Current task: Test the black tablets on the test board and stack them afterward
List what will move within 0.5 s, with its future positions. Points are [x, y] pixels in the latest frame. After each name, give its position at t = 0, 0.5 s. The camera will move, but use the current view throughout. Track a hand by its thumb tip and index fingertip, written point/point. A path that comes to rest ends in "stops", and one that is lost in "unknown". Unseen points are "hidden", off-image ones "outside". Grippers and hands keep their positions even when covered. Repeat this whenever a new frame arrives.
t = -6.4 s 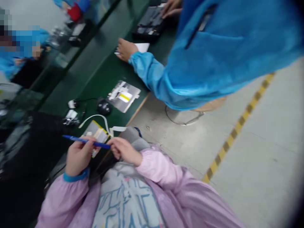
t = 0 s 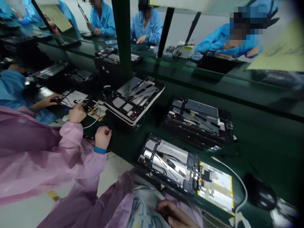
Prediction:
small blue pen cap: [109, 130] [115, 134]
left hand: [110, 131]/[109, 132] [118, 133]/[117, 133]

